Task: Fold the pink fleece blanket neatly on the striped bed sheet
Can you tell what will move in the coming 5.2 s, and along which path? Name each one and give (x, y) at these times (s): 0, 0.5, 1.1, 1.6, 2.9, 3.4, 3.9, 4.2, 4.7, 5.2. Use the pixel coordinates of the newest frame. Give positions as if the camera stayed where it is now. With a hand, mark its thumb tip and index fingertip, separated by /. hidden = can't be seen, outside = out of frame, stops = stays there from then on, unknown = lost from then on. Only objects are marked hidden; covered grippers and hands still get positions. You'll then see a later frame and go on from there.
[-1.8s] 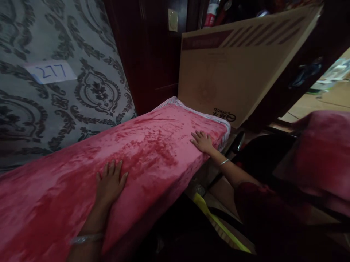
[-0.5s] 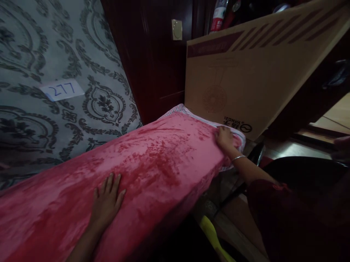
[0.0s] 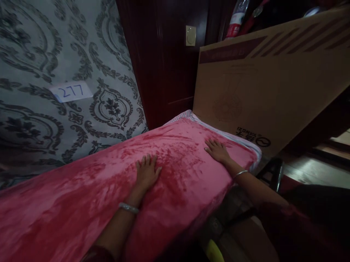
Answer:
pink fleece blanket: (134, 186) (136, 177) (139, 173) (142, 169) (146, 175) (131, 195) (120, 207) (114, 213) (122, 214) (111, 227)
left hand: (159, 167)/(154, 157) (160, 168)/(157, 158) (161, 173)/(158, 159) (162, 175)/(159, 160) (168, 171)/(160, 160) (120, 218)/(112, 201) outside outside outside outside
right hand: (206, 148)/(205, 142) (192, 126)/(193, 122) (183, 121)/(183, 120) unknown

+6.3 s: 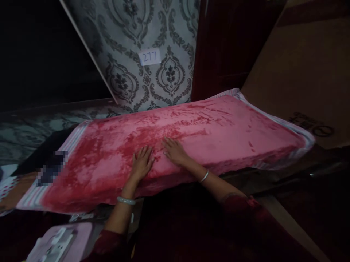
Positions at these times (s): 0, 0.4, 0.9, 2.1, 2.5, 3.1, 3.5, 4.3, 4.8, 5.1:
pink fleece blanket: (161, 144) (160, 142) (166, 144) (176, 142) (175, 142) (172, 143) stops
left hand: (151, 157)/(150, 147) (141, 159)/(137, 151) (141, 159)/(138, 150) (113, 152)/(108, 146) (164, 162)/(163, 151) (93, 173)/(80, 169) (109, 159)/(105, 150) (87, 179)/(74, 180) (93, 183)/(77, 183) (143, 160)/(135, 151)
right hand: (163, 152)/(160, 142) (157, 157)/(154, 148) (198, 137)/(199, 129) (176, 140)/(176, 133) stops

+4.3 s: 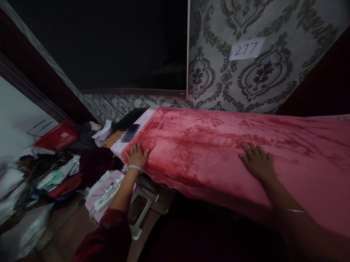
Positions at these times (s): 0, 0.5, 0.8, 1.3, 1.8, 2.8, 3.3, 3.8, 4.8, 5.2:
pink fleece blanket: (232, 149) (232, 150) (233, 150) (236, 151) (235, 149) (226, 149) (233, 151) (240, 155) (213, 147) (219, 143)
left hand: (148, 148)/(140, 144) (151, 153)/(141, 148) (195, 155)/(189, 143) (154, 150)/(147, 145) (203, 160)/(196, 148) (156, 139)/(148, 134) (135, 155)/(133, 148) (188, 150)/(184, 139) (199, 148)/(195, 139) (220, 154)/(218, 145)
right hand: (241, 153)/(242, 144) (241, 153)/(243, 145) (241, 153)/(243, 143) (240, 152)/(242, 143) (241, 152)/(242, 143) (241, 154)/(242, 144) (240, 153)/(242, 144) (211, 153)/(211, 143) (259, 170)/(261, 158) (325, 177)/(328, 166)

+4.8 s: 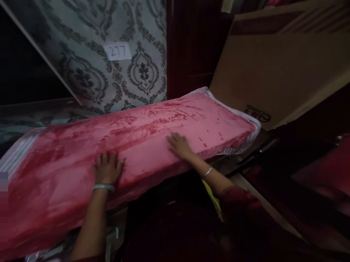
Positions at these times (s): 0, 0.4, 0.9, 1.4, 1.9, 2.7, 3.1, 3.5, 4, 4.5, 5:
pink fleece blanket: (134, 149) (138, 142) (145, 138) (151, 129) (147, 136) (149, 137) (151, 135) (148, 136) (141, 139) (136, 144) (136, 142)
left hand: (122, 158)/(115, 150) (143, 151)/(140, 144) (140, 153)/(139, 144) (142, 158)/(140, 141) (140, 154)/(138, 145) (136, 157)/(135, 148) (135, 157)/(133, 150) (140, 155)/(138, 145) (142, 153)/(139, 145) stops
right hand: (169, 147)/(168, 138) (194, 132)/(193, 125) (193, 129)/(191, 122) (228, 117)/(230, 114) (222, 121)/(224, 117) (212, 113)/(213, 110) (220, 111)/(221, 108) (230, 118)/(233, 116) (193, 141)/(192, 134) (175, 145)/(173, 136) (199, 134)/(199, 129)

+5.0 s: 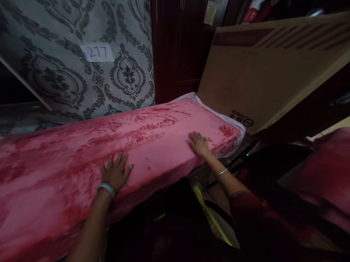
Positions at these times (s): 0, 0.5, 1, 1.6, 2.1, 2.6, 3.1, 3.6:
pink fleece blanket: (120, 153) (120, 149) (119, 151) (122, 148) (121, 149) (129, 149) (129, 147) (127, 155)
right hand: (188, 141)/(188, 135) (184, 144)/(183, 138) (186, 141)/(184, 141) (198, 139)/(194, 139) (191, 139)/(190, 132) (181, 141)/(178, 134) (224, 127)/(227, 127) (133, 172)/(128, 160)

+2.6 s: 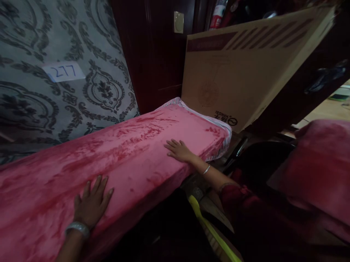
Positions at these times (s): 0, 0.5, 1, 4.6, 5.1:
pink fleece blanket: (109, 171) (108, 170) (107, 180) (130, 166) (129, 168)
left hand: (107, 190)/(106, 178) (106, 190)/(105, 178) (113, 193)/(112, 180) outside outside
right hand: (167, 152)/(164, 144) (210, 131)/(213, 130) (113, 199)/(107, 185) unknown

